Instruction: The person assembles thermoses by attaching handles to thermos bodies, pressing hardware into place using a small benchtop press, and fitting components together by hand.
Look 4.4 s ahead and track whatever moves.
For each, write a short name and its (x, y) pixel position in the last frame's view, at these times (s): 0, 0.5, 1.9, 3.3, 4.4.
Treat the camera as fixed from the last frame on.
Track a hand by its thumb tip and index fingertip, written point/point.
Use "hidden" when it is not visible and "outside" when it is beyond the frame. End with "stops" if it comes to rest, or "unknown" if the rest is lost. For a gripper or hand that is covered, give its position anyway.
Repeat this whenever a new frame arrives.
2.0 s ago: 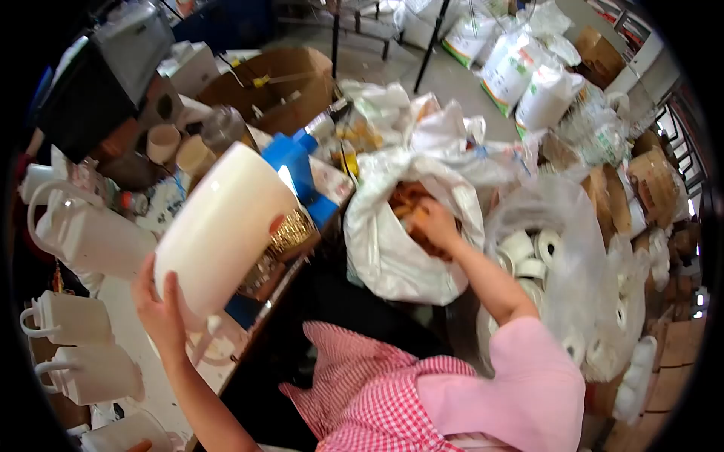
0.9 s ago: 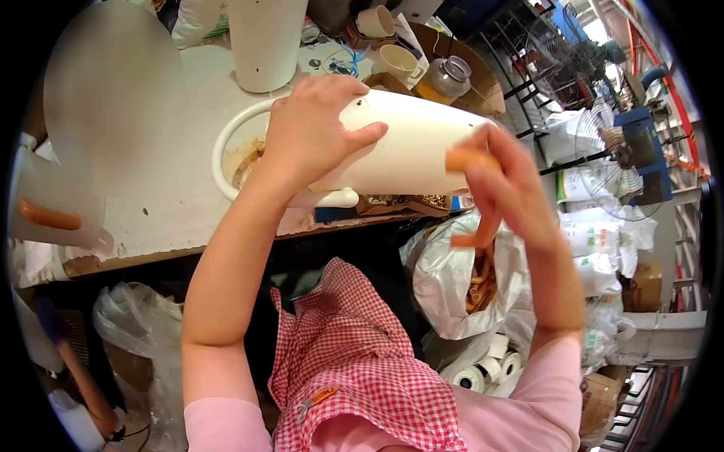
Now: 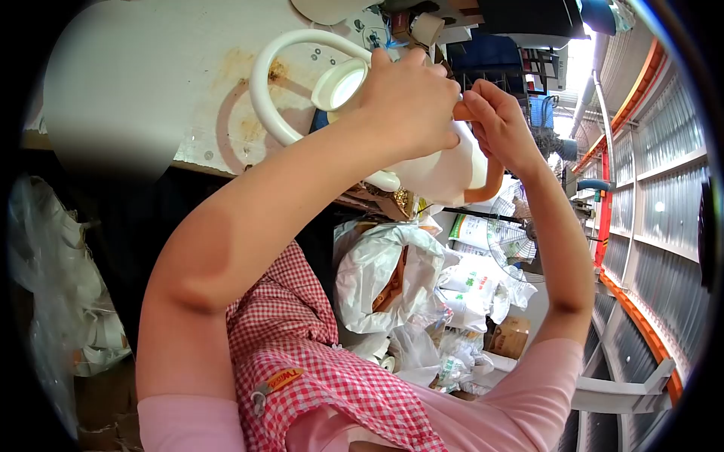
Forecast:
white thermos body: (413, 147) (423, 129) (460, 169) (262, 210) (267, 205)
orange handle: (493, 158) hidden (497, 132) (226, 111) (218, 104)
left hand: (440, 137)/(436, 95) (438, 135)/(438, 100) (489, 134)/(487, 111) (178, 152)/(124, 105) (165, 141)/(111, 102)
right hand: (465, 94)/(468, 114) (454, 98)/(468, 106) (491, 192)/(475, 175) (457, 113)/(449, 105) (453, 108)/(445, 102)

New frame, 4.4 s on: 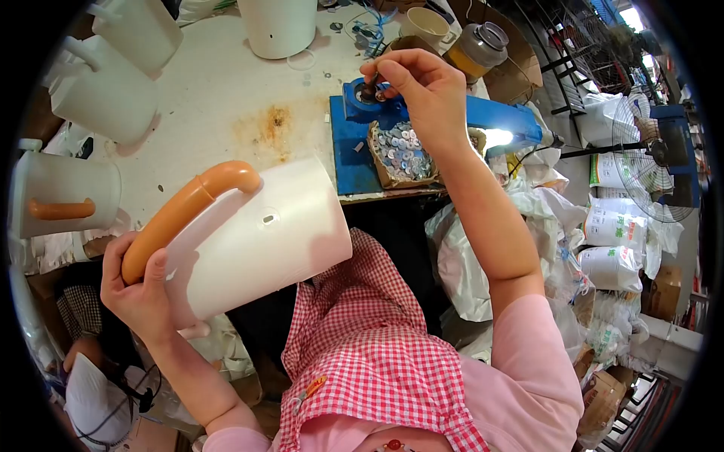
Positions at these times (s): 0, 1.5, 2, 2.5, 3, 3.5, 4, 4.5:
white thermos body: (251, 243) (254, 241) (246, 241) (245, 205) (339, 90) (341, 98) (362, 114) (375, 112)
orange handle: (184, 207) (188, 207) (184, 207) (157, 167) (295, 18) (317, 19) (340, 22) (344, 29)
left hand: (161, 243)/(136, 239) (169, 241)/(143, 234) (162, 242)/(138, 237) (126, 219)/(107, 219) (262, 35)/(228, 29) (297, 36)/(261, 44) (375, 36)/(347, 37) (372, 44)/(352, 45)
right hand: (382, 64)/(376, 62) (401, 79)/(400, 72) (393, 79)/(392, 75) (367, 164)/(338, 164) (438, 104)/(406, 93) (424, 97)/(395, 95) (431, 93)/(399, 94) (432, 93)/(399, 93)

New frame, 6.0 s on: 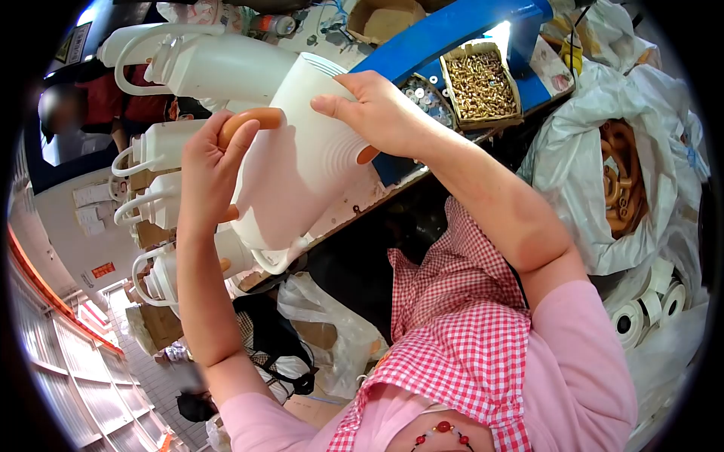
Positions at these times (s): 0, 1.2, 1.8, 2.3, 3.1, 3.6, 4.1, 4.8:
white thermos body: (300, 158) (307, 160) (373, 249) (437, 275) (325, 356) (324, 343) (341, 342) (204, 269)
orange handle: (230, 132) (234, 138) (305, 329) (392, 343) (318, 371) (342, 358) (307, 384) (215, 278)
round white thermos base cap: hidden (671, 280) (659, 273) (684, 274) (461, 242) (443, 235) (492, 208) (260, 243)
left hand: (253, 119)/(247, 129) (251, 126)/(249, 117) (323, 310)/(321, 282) (399, 329)/(391, 312) (378, 348)/(368, 326) (405, 343)/(388, 323) (381, 353)/(356, 331) (260, 269)/(255, 268)
right hand: (315, 101)/(318, 103) (321, 111)/(339, 113) (645, 271)/(660, 275) (692, 291)/(689, 295) (480, 319)/(474, 258) (452, 294)/(452, 249) (460, 140)/(430, 149) (453, 190)/(446, 197)

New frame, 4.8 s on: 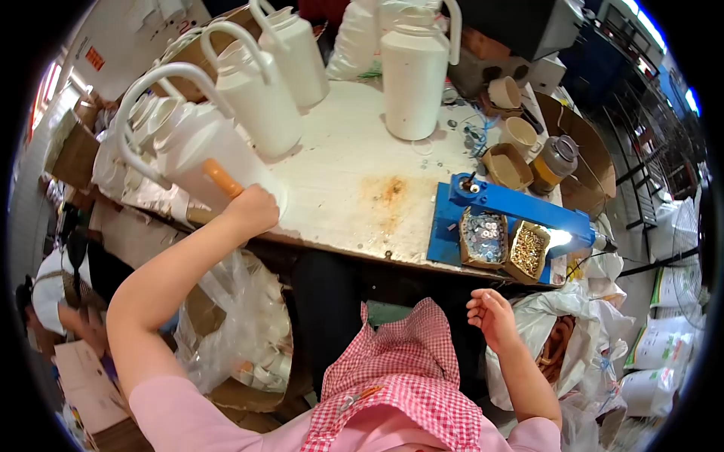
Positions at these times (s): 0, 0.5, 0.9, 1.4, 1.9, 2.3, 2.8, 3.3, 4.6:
white thermos body: (413, 79) (415, 76) (359, 150) (348, 318) (380, 338) (385, 336) (387, 335) stops
small brass rivet: hidden hidden hidden hidden hidden hidden (511, 206) (474, 165) (476, 170)
left hand: (263, 222)/(260, 215) (426, 6)/outside (242, 52)/(250, 72) (162, 350)/(190, 366) (311, 298)/(324, 294) (303, 303)/(320, 299) (304, 297)/(320, 294) (305, 297)/(318, 293) (322, 305)/(322, 283)
right hand: (486, 293)/(475, 294) (462, 307)/(453, 306) (425, 292)/(424, 272) (438, 313)/(421, 310) (517, 300)/(518, 298) (519, 254)/(523, 257) (513, 205)/(515, 202) (481, 164)/(478, 158) (478, 229)/(480, 225)

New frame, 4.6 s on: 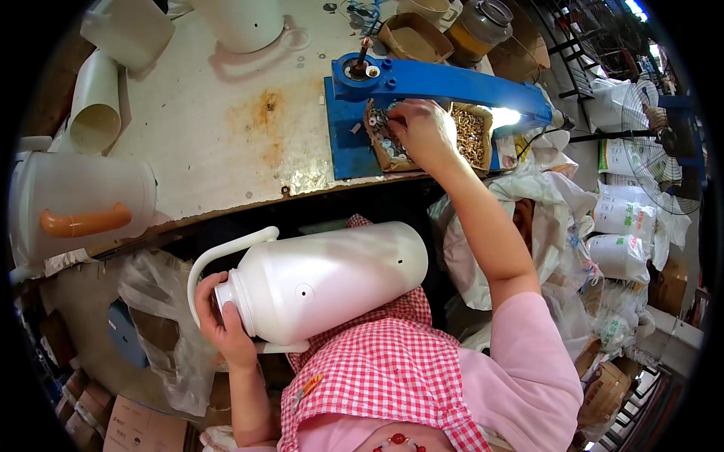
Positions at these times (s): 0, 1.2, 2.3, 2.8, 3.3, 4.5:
white thermos body: (326, 280) (322, 282) (252, 248) (366, 72) (409, 78) (448, 92)
left hand: (230, 302)/(217, 276) (229, 301)/(217, 275) (142, 335)/(143, 314) (159, 105)/(178, 89) (243, 72)/(256, 65) (395, 50)/(377, 19)
right hand: (393, 123)/(395, 118) (424, 121)/(425, 115) (334, 197)/(321, 189) (488, 78)/(482, 62) (526, 105)/(520, 84) (519, 191)/(522, 185)

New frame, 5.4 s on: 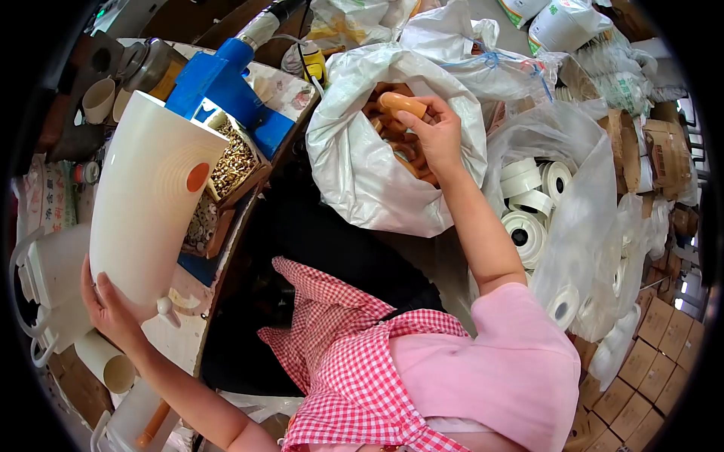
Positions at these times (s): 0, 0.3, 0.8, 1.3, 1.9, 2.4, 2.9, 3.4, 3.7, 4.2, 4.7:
white thermos body: (147, 203) (148, 201) (133, 219) (120, 279) (122, 279) (126, 290) (125, 292) (118, 298) (117, 296) (110, 290) (129, 229)
orange handle: (407, 108) (398, 122) (356, 267) (323, 304) (66, 306) (86, 290) (84, 297) (79, 283) (76, 275) (72, 262) (60, 213)
left hand: (96, 273)/(88, 257) (98, 273)/(88, 258) (104, 271)/(87, 263) (107, 292)/(87, 288) (110, 286)/(91, 276) (111, 289)/(93, 277) (110, 290)/(96, 280) (109, 290)/(91, 285) (110, 288)/(93, 286) (108, 292)/(83, 286) (67, 245)/(67, 248)
right hand: (400, 112)/(406, 100) (400, 120)/(405, 107) (351, 224)/(349, 215) (336, 314)/(325, 295) (73, 320)/(60, 289) (77, 283)/(84, 277) (83, 297)/(81, 278) (86, 296)/(81, 276) (86, 293)/(82, 276) (26, 197)/(30, 159) (151, 100)/(159, 107)

